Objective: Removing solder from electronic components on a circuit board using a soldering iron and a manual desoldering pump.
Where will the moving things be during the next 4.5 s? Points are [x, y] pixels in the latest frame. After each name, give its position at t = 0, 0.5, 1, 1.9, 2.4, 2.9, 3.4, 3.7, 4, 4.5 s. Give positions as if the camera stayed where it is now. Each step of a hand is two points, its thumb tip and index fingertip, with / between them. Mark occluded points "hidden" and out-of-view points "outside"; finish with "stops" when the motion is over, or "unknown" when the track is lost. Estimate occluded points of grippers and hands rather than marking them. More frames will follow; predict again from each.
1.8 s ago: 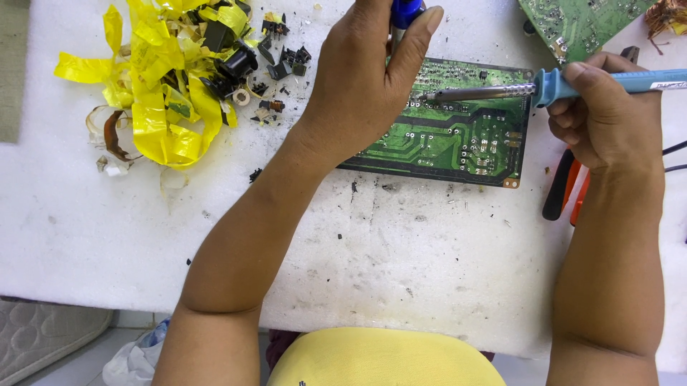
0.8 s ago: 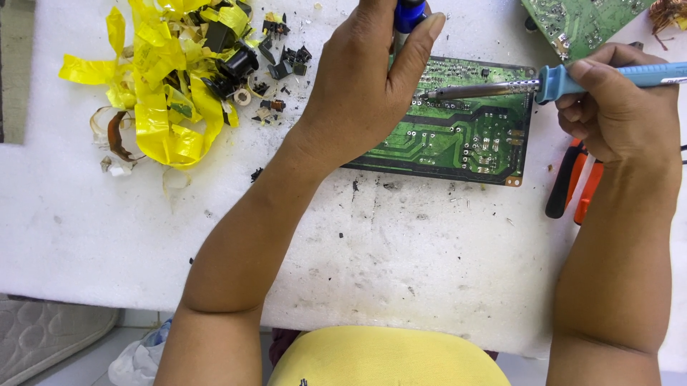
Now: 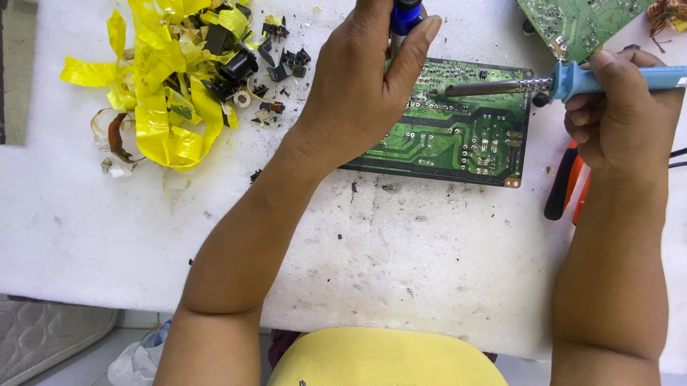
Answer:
soldering iron with light blue handle: [567, 83] [556, 86] [553, 99] [535, 126] [516, 153] [491, 174] [502, 171] [500, 173] [497, 174] [590, 149]
blue and silver desoldering pump: [401, 30] [402, 28] [405, 28] [409, 25] [419, 32] [421, 32] [391, 24] [389, 26] [390, 29] [411, 33]
left hand: [433, 34]/outside [433, 34]/outside [436, 35]/outside [438, 33]/outside [445, 38]/outside [448, 38]/outside [421, 17]/outside [414, 18]/outside [416, 20]/outside [439, 32]/outside
right hand: [597, 56]/[604, 81] [585, 57]/[595, 79] [578, 74]/[587, 97] [546, 120]/[567, 124] [530, 151]/[552, 161] [500, 176]/[522, 186] [516, 172]/[537, 180] [513, 174]/[534, 183] [510, 175]/[528, 184] [623, 147]/[618, 166]

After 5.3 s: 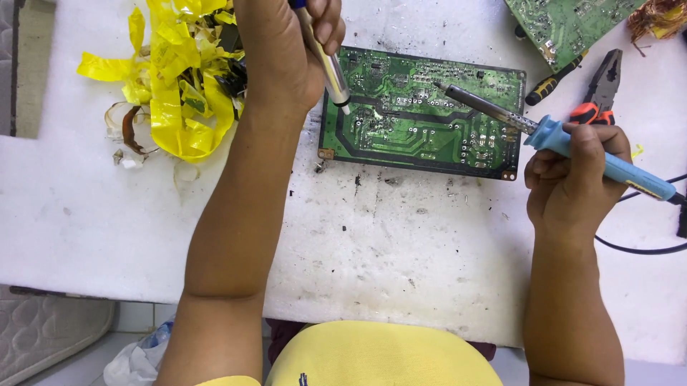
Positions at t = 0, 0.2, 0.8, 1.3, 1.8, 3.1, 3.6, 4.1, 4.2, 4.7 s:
soldering iron with light blue handle: [547, 135] [547, 135] [533, 143] [521, 146] [520, 146] [509, 144] [507, 148] [504, 150] stops
blue and silver desoldering pump: [315, 41] [323, 45] [362, 45] [374, 16] [379, 18] [385, 22] [371, 20] [378, 15] [384, 19] [391, 21]
left hand: outside/[304, 11] outside outside [402, 9]/outside [407, 13]/outside [415, 15]/outside [399, 3]/outside [400, 10]/[414, 24] [405, 15]/[419, 14] [413, 17]/outside
right hand: [583, 128]/[572, 140] [584, 126]/[574, 139] [563, 135]/[560, 147] [548, 139]/[550, 151] [545, 139]/[549, 153] [524, 137]/[543, 151] [521, 147]/[535, 152] [515, 152]/[528, 157] stops

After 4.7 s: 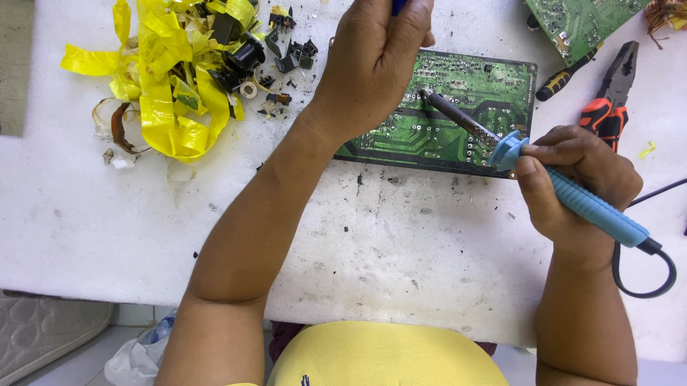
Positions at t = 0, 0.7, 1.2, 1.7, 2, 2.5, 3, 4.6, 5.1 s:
soldering iron with light blue handle: [510, 152] [509, 152] [510, 153] [514, 153] [512, 154] [642, 136] [567, 135] [604, 113] [608, 107]
blue and silver desoldering pump: [397, 13] [402, 14] [394, 18] [399, 21] [401, 22] [437, 32] [319, 30] [361, 15] [391, 26]
left hand: [421, 9]/outside [425, 14]/outside [422, 12]/outside [425, 16]/outside [427, 17]/outside [465, 39]/outside outside/[312, 15] outside outside
right hand: [521, 155]/[534, 159] [521, 154]/[536, 160] [521, 156]/[535, 158] [524, 154]/[539, 159] [524, 157]/[537, 159] [680, 146]/[653, 137] [604, 126]/[603, 143] [656, 103]/[628, 111] [642, 104]/[638, 109]

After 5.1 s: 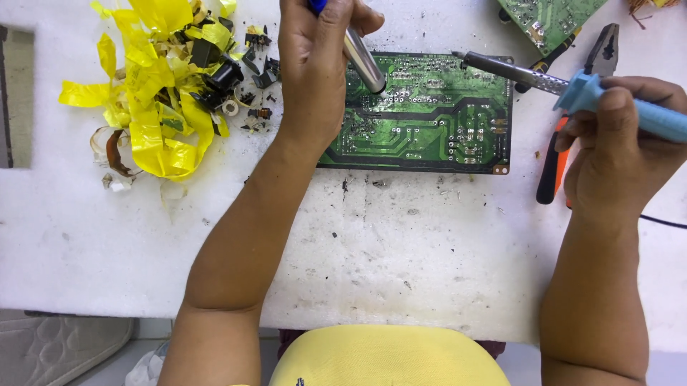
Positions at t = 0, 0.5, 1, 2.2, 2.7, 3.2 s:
blue and silver desoldering pump: [346, 36] [360, 35] [364, 35] [434, 27] [409, 16] hidden
left hand: [341, 0]/outside [372, 13]/outside [377, 15]/outside outside/[424, 25] outside [428, 0]/outside
right hand: [614, 88]/[614, 93] [628, 75]/[606, 94] [635, 75]/[616, 93] [612, 77]/[611, 108] [611, 77]/[611, 111] [613, 74]/[607, 101]

